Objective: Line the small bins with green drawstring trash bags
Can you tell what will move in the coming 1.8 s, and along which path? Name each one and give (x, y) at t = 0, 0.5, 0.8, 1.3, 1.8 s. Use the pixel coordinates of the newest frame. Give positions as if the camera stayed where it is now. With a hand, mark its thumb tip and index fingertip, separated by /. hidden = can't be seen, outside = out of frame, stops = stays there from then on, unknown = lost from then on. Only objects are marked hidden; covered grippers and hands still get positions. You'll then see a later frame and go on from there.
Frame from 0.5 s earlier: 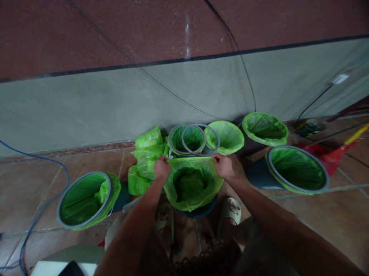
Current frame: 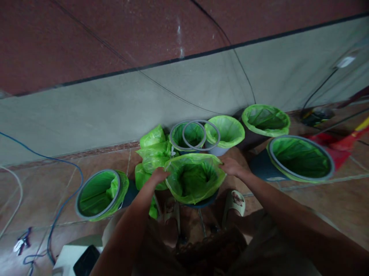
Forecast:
left hand: (169, 172)/(167, 175) (169, 176)/(165, 177) (166, 179)/(164, 180) (167, 171)/(164, 174) (166, 165)/(163, 173)
right hand: (217, 166)/(217, 167) (211, 166)/(211, 156) (207, 160)/(205, 160) (212, 160)/(214, 155) unknown

